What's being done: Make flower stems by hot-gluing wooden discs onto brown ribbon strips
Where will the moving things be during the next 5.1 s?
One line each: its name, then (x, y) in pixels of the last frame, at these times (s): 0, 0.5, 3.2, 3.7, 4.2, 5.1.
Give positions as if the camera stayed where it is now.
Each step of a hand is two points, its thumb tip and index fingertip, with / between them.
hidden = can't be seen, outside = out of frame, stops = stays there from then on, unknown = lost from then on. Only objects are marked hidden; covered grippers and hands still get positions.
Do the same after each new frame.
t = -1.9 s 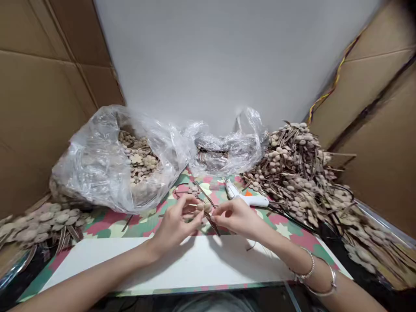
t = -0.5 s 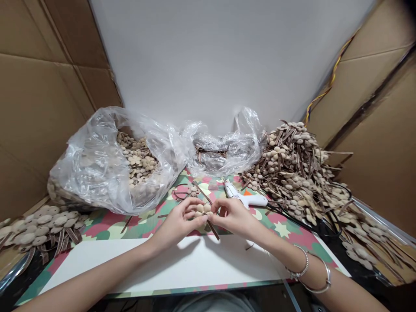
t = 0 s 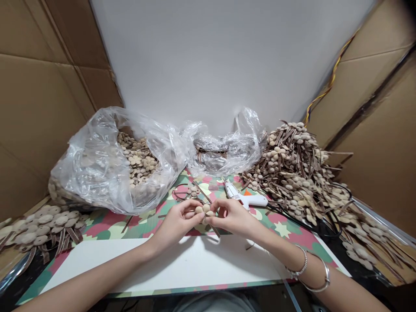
left hand: (207, 214)/(206, 210) (207, 216)/(208, 214) (197, 224)/(197, 233) (146, 159)/(146, 172) unknown
right hand: (209, 221)/(211, 219) (209, 211)/(211, 216) (12, 176)/(6, 187) (265, 201)/(251, 193) (260, 200)/(243, 189) (233, 216)/(231, 211)

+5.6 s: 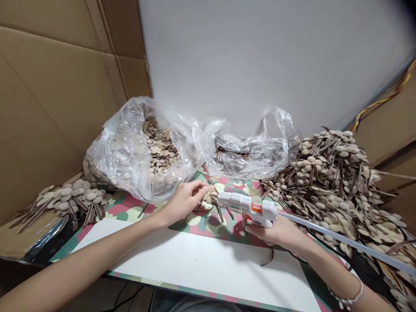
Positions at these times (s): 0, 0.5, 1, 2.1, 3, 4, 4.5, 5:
white and orange hot glue gun: (252, 208) (254, 209) (255, 210) (255, 208) (254, 207) (257, 210) (257, 223) (257, 223)
beige wooden disc flower: (209, 196) (209, 196) (211, 194) (211, 194) (211, 192) (208, 188) (217, 216) (210, 189)
left hand: (209, 188)/(211, 193) (210, 188)/(212, 193) (210, 187)/(211, 192) (212, 187)/(212, 195) (211, 185)/(210, 192) (209, 182)/(209, 184) (218, 208)/(223, 214) (206, 184)/(204, 196)
right hand: (246, 225)/(247, 225) (246, 227)/(246, 226) (248, 228)/(249, 230) (247, 226)/(250, 227) (249, 226)/(254, 227) (278, 219)/(265, 210) (230, 208)/(229, 212) (216, 186)/(219, 195)

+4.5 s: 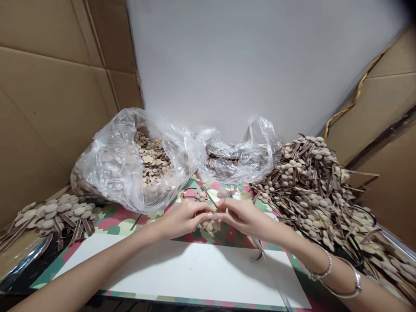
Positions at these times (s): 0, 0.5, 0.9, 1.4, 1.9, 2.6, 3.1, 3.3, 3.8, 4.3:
beige wooden disc flower: (211, 222) (203, 195) (200, 191) (199, 192) (210, 212) (211, 211) (211, 217) stops
brown ribbon strip: (212, 200) (212, 200) (212, 200) (207, 197) (207, 223) (213, 224) (211, 232) (209, 233) (206, 232) (211, 231)
left hand: (212, 214)/(217, 219) (200, 191)/(198, 203) (196, 186)/(194, 198) (197, 187)/(202, 193) (206, 205)/(209, 216) (209, 204)/(211, 216) (212, 210)/(215, 223) (210, 211)/(212, 225) (210, 212)/(209, 226) (210, 210)/(213, 223)
right hand: (223, 214)/(223, 217) (209, 193)/(212, 201) (216, 197)/(219, 201) (219, 201)/(216, 203) (211, 200)/(208, 198) (206, 198)/(203, 198) (205, 202)/(205, 202) (206, 201)/(204, 200) (206, 199)/(203, 192) (205, 199)/(204, 193)

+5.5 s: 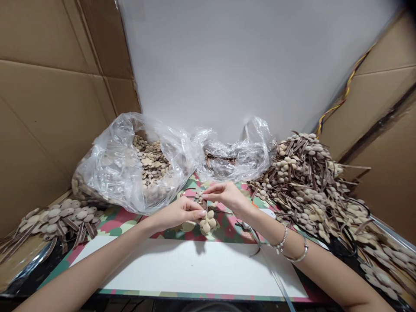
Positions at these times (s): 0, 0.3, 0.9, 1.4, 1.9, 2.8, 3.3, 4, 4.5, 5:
beige wooden disc flower: (208, 221) (209, 217) (207, 206) (208, 207) (212, 220) (205, 202) (206, 201) stops
brown ribbon strip: (205, 208) (210, 226) (201, 202) (202, 204) (205, 203) (215, 224) (211, 225) (211, 225) (212, 224) (212, 220)
left hand: (207, 214)/(200, 228) (207, 209)/(206, 223) (204, 200)/(208, 212) (205, 202)/(208, 213) (210, 213)/(209, 227) (202, 198)/(207, 203) (204, 199)/(207, 196) (204, 201)/(209, 194) (207, 205)/(208, 197) (207, 203)/(205, 196)
right hand: (203, 198)/(202, 197) (203, 198)/(203, 197) (214, 214)/(212, 225) (213, 218)/(210, 225) (216, 203)/(214, 211) (216, 212)/(216, 224) (209, 210)/(211, 222) (210, 209)/(213, 222) (210, 210)/(213, 221) (213, 207)/(218, 222)

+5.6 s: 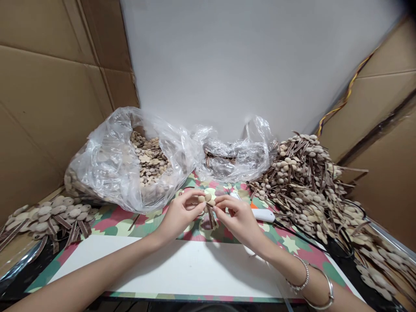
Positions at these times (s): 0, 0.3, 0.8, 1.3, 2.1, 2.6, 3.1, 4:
left hand: (207, 204)/(207, 197) (207, 207)/(211, 201) (209, 207)/(209, 201) (209, 205)/(208, 204) (208, 205)/(211, 202) (211, 206)/(210, 217) (211, 209)/(215, 210) (219, 219)/(220, 230)
right hand: (216, 208)/(213, 218) (216, 209)/(216, 219) (215, 210)/(215, 219) (212, 214)/(215, 222) (218, 206)/(216, 210) (212, 218)/(208, 216) (220, 200)/(217, 201) (223, 196)/(220, 197)

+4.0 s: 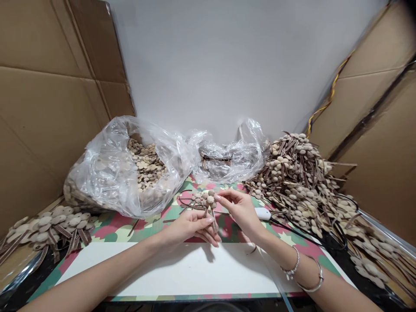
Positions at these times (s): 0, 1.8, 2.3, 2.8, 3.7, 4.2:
white and orange hot glue gun: (255, 211) (255, 211) (255, 211) (255, 211) (300, 206) (277, 187)
beige wooden disc flower: (205, 199) (308, 117) hidden hidden hidden hidden
brown ribbon strip: (213, 218) (297, 133) hidden hidden hidden hidden
beige wooden disc flower: hidden hidden hidden hidden (198, 175) (212, 183)
left hand: (214, 219)/(216, 230) (188, 181)/(194, 178) (144, 161)/(145, 159) (162, 169)/(152, 168) (195, 168)/(205, 170) (213, 179)/(215, 180)
right hand: (218, 196)/(216, 197) (312, 117)/(314, 116) (323, 116)/(320, 116) (302, 145)/(295, 143) (273, 208)/(261, 202) (258, 209)/(252, 201)

